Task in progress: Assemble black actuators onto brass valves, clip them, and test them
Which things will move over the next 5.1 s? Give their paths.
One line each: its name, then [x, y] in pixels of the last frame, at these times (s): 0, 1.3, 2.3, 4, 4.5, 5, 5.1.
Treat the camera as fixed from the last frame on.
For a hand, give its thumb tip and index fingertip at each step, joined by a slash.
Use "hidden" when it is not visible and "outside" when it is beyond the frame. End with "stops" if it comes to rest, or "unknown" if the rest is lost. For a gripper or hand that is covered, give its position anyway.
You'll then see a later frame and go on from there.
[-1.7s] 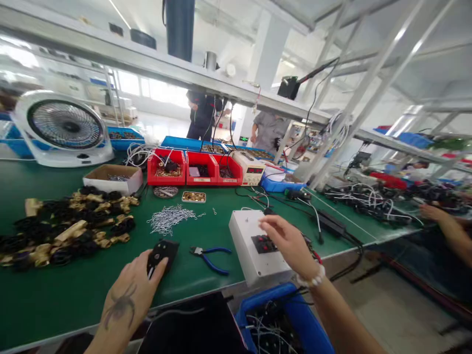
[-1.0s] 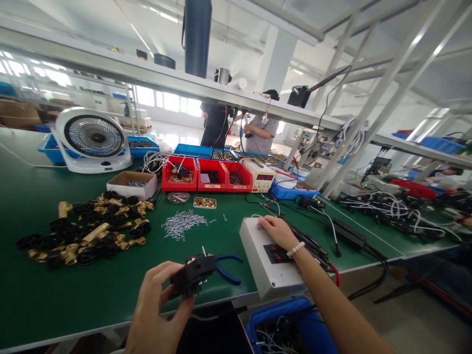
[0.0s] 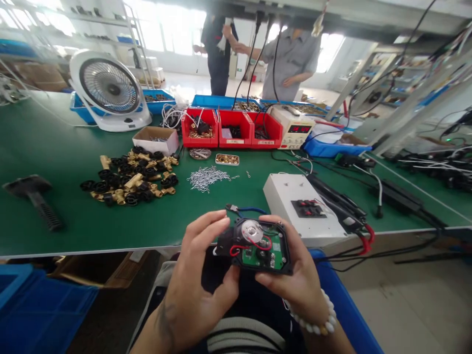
black actuator with cable: [254, 245] [247, 256] [251, 256] [207, 218] stops
left hand: [229, 261]/[229, 222] [235, 266]/[233, 246] [256, 289]/[247, 231] unknown
right hand: [252, 274]/[264, 221] [243, 297]/[256, 228] [280, 271]/[249, 227] [213, 222]/[224, 206] unknown

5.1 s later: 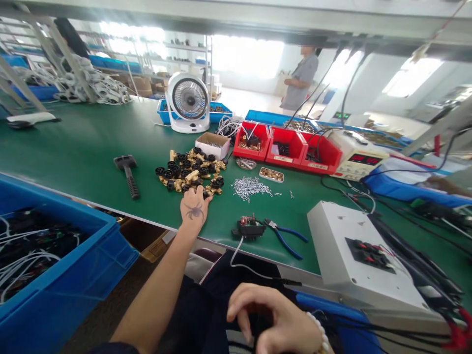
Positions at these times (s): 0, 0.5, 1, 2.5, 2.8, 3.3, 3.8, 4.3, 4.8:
black actuator with cable: [249, 228] [249, 228] [254, 228] [279, 233] [276, 237] [270, 239] [240, 220] [239, 221] [245, 226]
brass valve with black collar: hidden [270, 267] [290, 274] [284, 266] [286, 272] [283, 273] [246, 236] [247, 236] [254, 249]
left hand: [209, 198]/[203, 192] [270, 281]/[276, 252] [264, 231]/[251, 209] [290, 291]/[265, 215] [284, 281]/[267, 226] [282, 279]/[263, 230] [244, 239]/[235, 214] [245, 242]/[235, 214] [256, 255]/[238, 214]
right hand: outside/[236, 321] [284, 271]/[259, 260] [293, 293]/[288, 256] [296, 264]/[278, 247] [322, 260]/[290, 236] [306, 224]/[278, 221] [248, 198]/[249, 196] [261, 208]/[257, 205] [259, 227]/[259, 227]

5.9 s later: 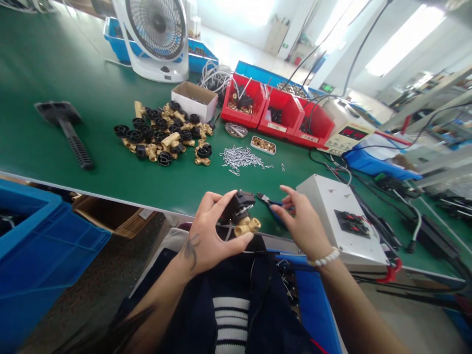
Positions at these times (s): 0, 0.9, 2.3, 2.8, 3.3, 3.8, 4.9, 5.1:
blue-handled cutting pliers: [274, 206] [425, 193] [412, 185] [268, 213] [275, 209] [260, 205] [282, 209] [389, 198]
left hand: [248, 231]/[236, 193] [244, 225]/[237, 188] [246, 226]/[239, 188] [246, 227]/[240, 190] [252, 231]/[245, 192] [252, 232]/[248, 198] [246, 230]/[243, 191] [246, 230]/[243, 191]
right hand: [271, 205]/[277, 188] [331, 190]/[352, 177] [317, 189]/[322, 179] [278, 211]/[277, 208] [261, 210]/[255, 203] [266, 208]/[263, 202] [289, 206]/[286, 201] [309, 199]/[313, 192]

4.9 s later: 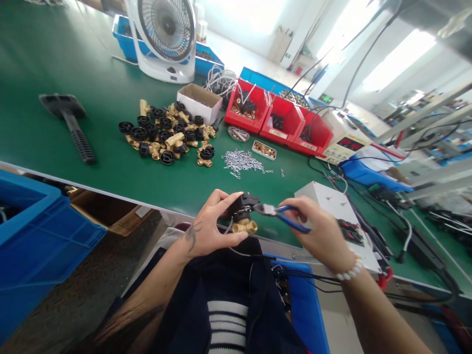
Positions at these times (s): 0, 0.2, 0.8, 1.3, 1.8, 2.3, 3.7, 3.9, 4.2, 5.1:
blue-handled cutting pliers: [280, 213] [383, 208] [373, 194] [269, 216] [385, 194] [268, 216] [284, 213] [299, 214] [336, 214] [348, 207]
right hand: [288, 211]/[286, 205] [309, 205]/[314, 198] [309, 201]/[312, 197] [291, 212]/[286, 209] [314, 201]/[317, 197] [291, 213]/[286, 209] [297, 212]/[291, 208] [298, 214]/[297, 210] [304, 212]/[298, 207] [310, 210]/[309, 203]

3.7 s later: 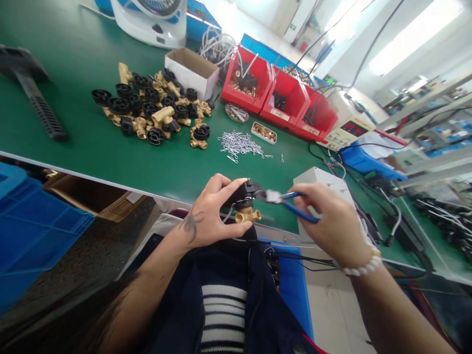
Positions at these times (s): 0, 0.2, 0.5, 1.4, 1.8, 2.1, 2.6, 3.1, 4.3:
blue-handled cutting pliers: [285, 200] [301, 200] [343, 200] [357, 192] [336, 204] [366, 191] [265, 219] [279, 208] [343, 198]
left hand: [248, 220]/[247, 179] [248, 220]/[247, 180] [250, 220]/[250, 181] [252, 219]/[251, 180] [252, 219]/[251, 180] [252, 219]/[250, 179] [253, 221]/[246, 200] [252, 219]/[243, 201] [251, 221]/[241, 203]
right hand: [300, 198]/[293, 194] [301, 200]/[299, 196] [307, 198]/[301, 193] [314, 196]/[313, 189] [313, 198]/[309, 191] [307, 197]/[307, 192] [260, 225]/[251, 196] [270, 209]/[267, 190] [301, 201]/[299, 197]

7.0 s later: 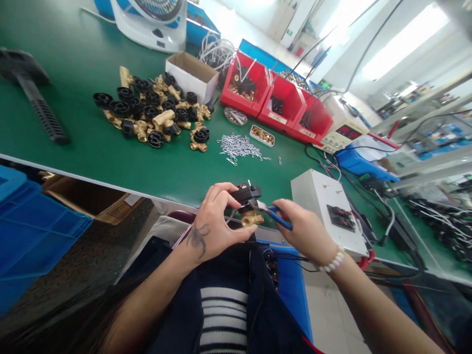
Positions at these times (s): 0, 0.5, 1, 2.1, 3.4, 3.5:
blue-handled cutting pliers: [271, 212] [344, 203] [271, 211] [316, 202] [280, 196] [271, 201]
left hand: [250, 223]/[239, 208] [251, 223]/[240, 208] [249, 223]/[239, 208] [250, 221]/[239, 207] [252, 223]/[240, 200] [257, 227]/[246, 201]
right hand: [290, 213]/[283, 209] [303, 204]/[300, 198] [293, 210]/[283, 206] [300, 204]/[293, 198] [269, 205]/[274, 196] [264, 205]/[277, 193]

